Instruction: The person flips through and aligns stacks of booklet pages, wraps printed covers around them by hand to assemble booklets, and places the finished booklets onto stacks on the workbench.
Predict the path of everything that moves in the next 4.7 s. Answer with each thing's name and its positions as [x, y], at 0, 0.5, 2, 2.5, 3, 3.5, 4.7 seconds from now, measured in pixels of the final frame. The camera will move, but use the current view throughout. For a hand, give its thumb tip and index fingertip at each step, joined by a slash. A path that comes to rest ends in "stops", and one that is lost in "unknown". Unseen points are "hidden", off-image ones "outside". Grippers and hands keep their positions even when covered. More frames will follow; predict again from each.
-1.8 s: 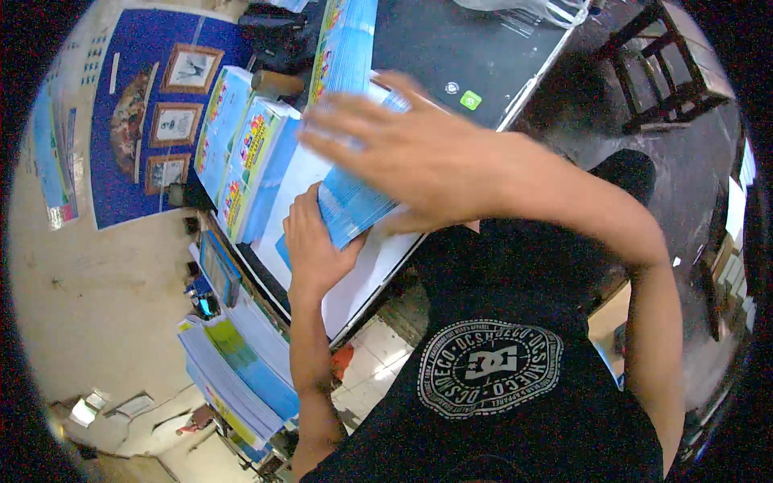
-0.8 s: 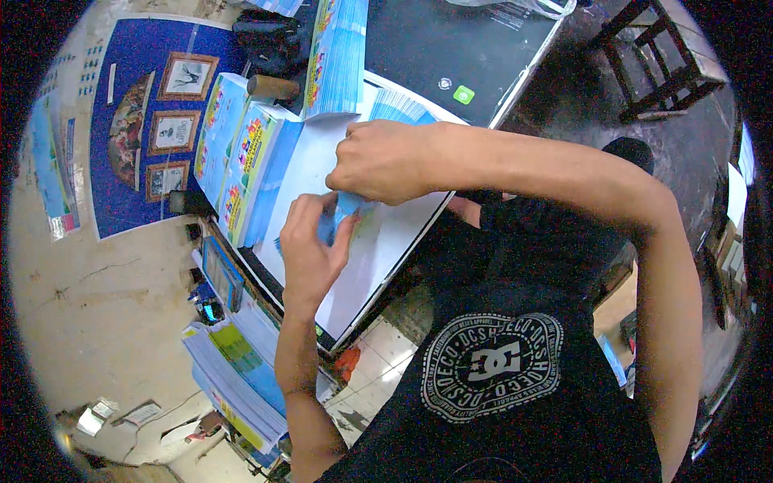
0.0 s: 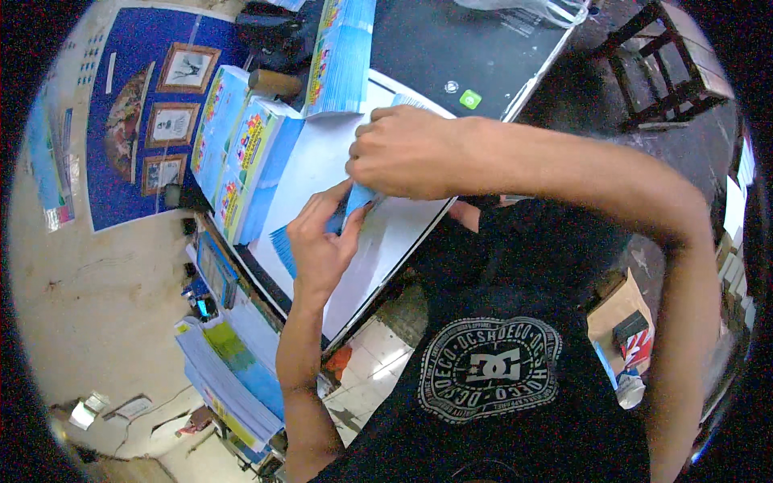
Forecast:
stack of blue booklets: [356, 199] [370, 191] [379, 194] [350, 199] [347, 211] [354, 211] [360, 212]
left hand: [360, 207]/[349, 182] [365, 209]/[353, 184] [373, 210]/[360, 183] [358, 222]/[330, 187] [351, 227]/[326, 209] [340, 243]/[315, 231] [323, 268]/[301, 248]
right hand: [383, 179]/[382, 168] [416, 170]/[404, 150] [468, 159]/[445, 129] [394, 201]/[392, 146] [400, 193]/[391, 152] [402, 193]/[393, 153] [430, 180]/[409, 141]

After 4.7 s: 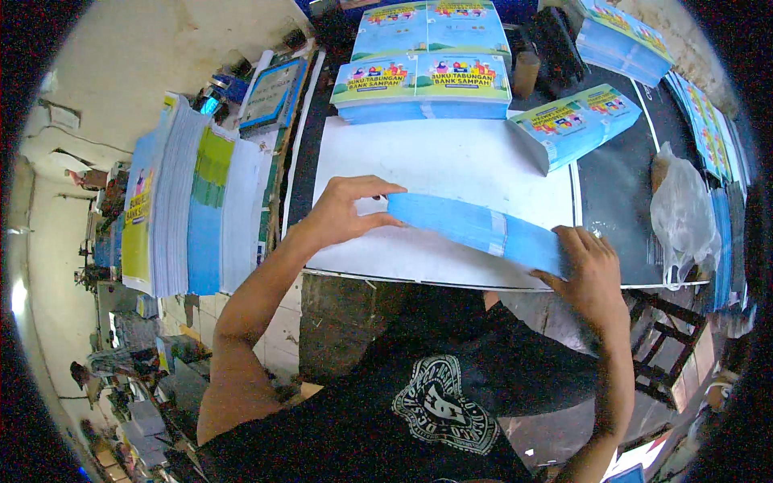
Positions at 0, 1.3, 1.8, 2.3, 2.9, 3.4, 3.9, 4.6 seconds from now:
stack of blue booklets: [486, 229] [492, 209] [499, 225] [518, 231] [525, 233] stops
left hand: [399, 221]/[405, 187] [431, 221]/[414, 173] [393, 226]/[431, 155] [480, 246]/[513, 175] [485, 246]/[515, 174] [472, 236]/[516, 176] stops
right hand: [541, 268]/[563, 238] [541, 255]/[570, 233] [542, 272]/[572, 240] [548, 321]/[579, 303] [534, 323]/[561, 306] [542, 321]/[575, 300] [542, 311]/[567, 300] [543, 310]/[565, 305]

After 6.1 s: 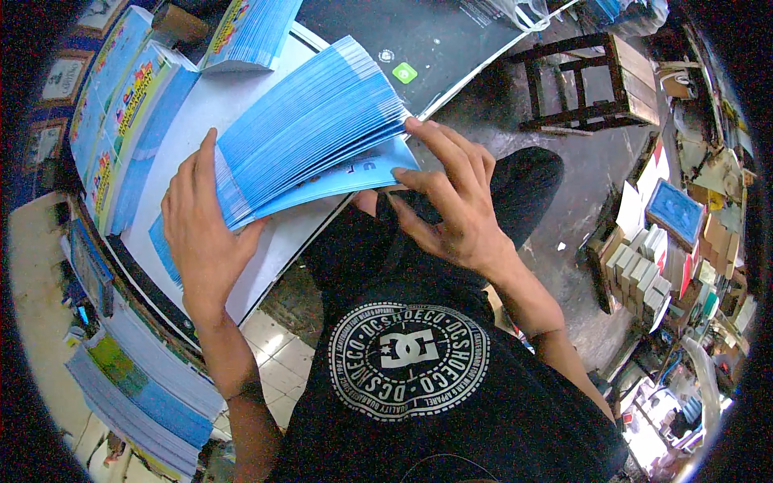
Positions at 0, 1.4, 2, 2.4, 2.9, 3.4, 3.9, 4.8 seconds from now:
right hand: [404, 199]/[403, 175] [402, 187]/[404, 164] [397, 189]/[402, 165] [392, 191]/[400, 166] [396, 184]/[401, 164] [394, 190]/[402, 157] [400, 182]/[400, 156] [393, 179]/[400, 153]

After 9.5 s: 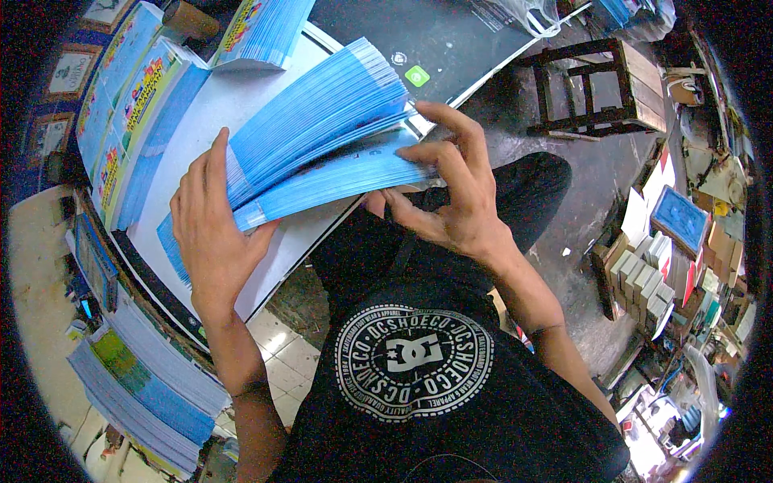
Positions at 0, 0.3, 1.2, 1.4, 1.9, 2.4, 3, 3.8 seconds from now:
right hand: [398, 189]/[408, 153] [396, 189]/[407, 152] [394, 194]/[406, 151] [395, 190]/[407, 146] [395, 198]/[405, 158] [394, 193]/[403, 152] [394, 194]/[403, 153] [396, 188]/[398, 135]

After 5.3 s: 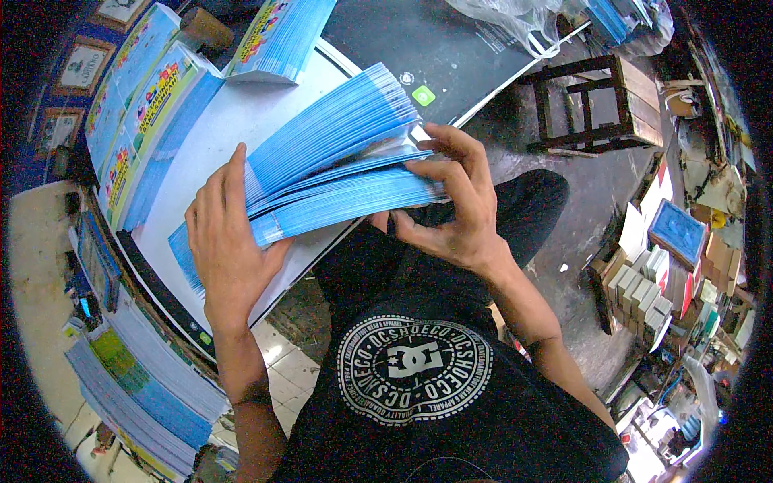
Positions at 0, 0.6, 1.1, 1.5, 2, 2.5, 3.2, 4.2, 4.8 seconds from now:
stack of blue booklets: [304, 176] [303, 176] [306, 177] [305, 180] [306, 180] [305, 179] [305, 179] [308, 179] [279, 187]
right hand: [407, 202]/[412, 162] [404, 209]/[412, 170] [384, 207]/[408, 155] [385, 211]/[411, 165] [384, 211]/[414, 167] [379, 210]/[409, 165] [382, 208]/[404, 155] [381, 208]/[404, 151] [343, 203]/[339, 152]

